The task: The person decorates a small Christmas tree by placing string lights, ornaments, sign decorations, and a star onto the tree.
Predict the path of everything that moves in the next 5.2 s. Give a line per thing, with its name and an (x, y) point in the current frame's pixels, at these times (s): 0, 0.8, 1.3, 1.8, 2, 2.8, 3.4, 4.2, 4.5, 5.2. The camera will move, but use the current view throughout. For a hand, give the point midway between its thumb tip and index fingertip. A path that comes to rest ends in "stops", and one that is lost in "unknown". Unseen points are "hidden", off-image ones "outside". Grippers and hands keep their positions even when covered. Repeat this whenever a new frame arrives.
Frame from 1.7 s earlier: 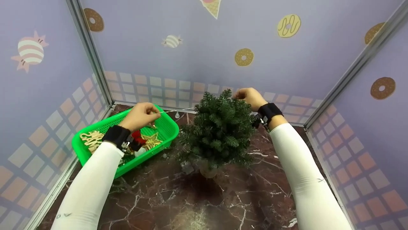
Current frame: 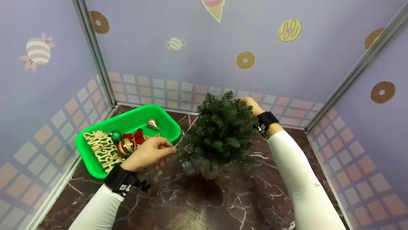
string lights with clear bulbs: (183, 137) (188, 135) (190, 136) (195, 142) (195, 142) (195, 143) (196, 145) (195, 159) (195, 164) (204, 172)
left hand: (173, 149) (182, 151) (184, 148) (194, 154) (194, 153) (195, 151) (196, 150) (193, 148) (191, 148) (194, 150)
right hand: (233, 103) (242, 108) (250, 121) (259, 125) (258, 142) (250, 169) (200, 185) (211, 180) (220, 180) (252, 179)

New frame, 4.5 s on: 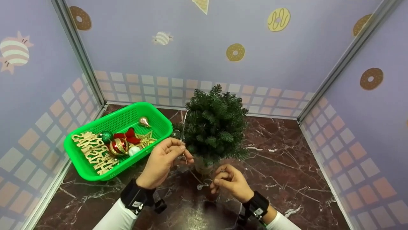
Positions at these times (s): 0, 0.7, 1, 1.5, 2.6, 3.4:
string lights with clear bulbs: (188, 161) (198, 168) (213, 165) (217, 154) (212, 145) (210, 146)
left hand: (182, 144) (185, 147) (186, 148) (188, 145) (190, 148) (183, 138)
right hand: (214, 175) (246, 172) (273, 161) (290, 144) (283, 90) (243, 83)

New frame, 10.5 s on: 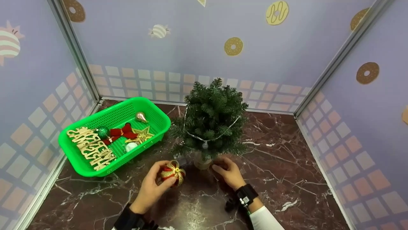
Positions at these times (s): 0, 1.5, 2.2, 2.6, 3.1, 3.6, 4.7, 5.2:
red and gold ball ornament: (171, 174) (194, 184) (198, 192) (198, 192) (194, 192) (178, 176) (170, 166) (170, 167)
left hand: (172, 167) (195, 178) (199, 179) (200, 181) (192, 178) (175, 163) (167, 146) (165, 151)
right hand: (211, 160) (202, 172) (202, 173) (200, 174) (198, 174) (184, 164) (176, 152) (175, 152)

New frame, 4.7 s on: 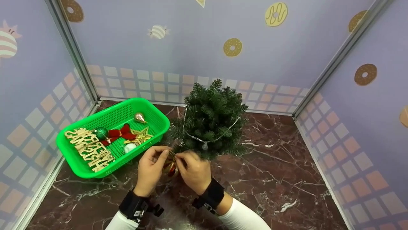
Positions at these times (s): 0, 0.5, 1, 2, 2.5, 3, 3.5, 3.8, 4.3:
left hand: (166, 147) (164, 152) (165, 150) (168, 153) (167, 154) (166, 154) (162, 153) (145, 141) (115, 118)
right hand: (175, 153) (175, 153) (174, 153) (177, 157) (188, 169) (207, 163) (207, 158) (208, 161) (209, 161)

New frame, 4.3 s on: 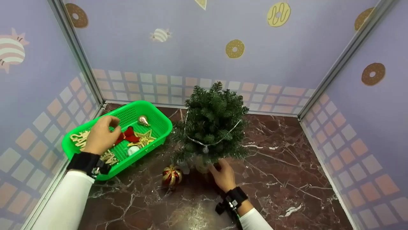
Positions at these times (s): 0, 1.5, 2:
left hand: (118, 121) (110, 130) (111, 124)

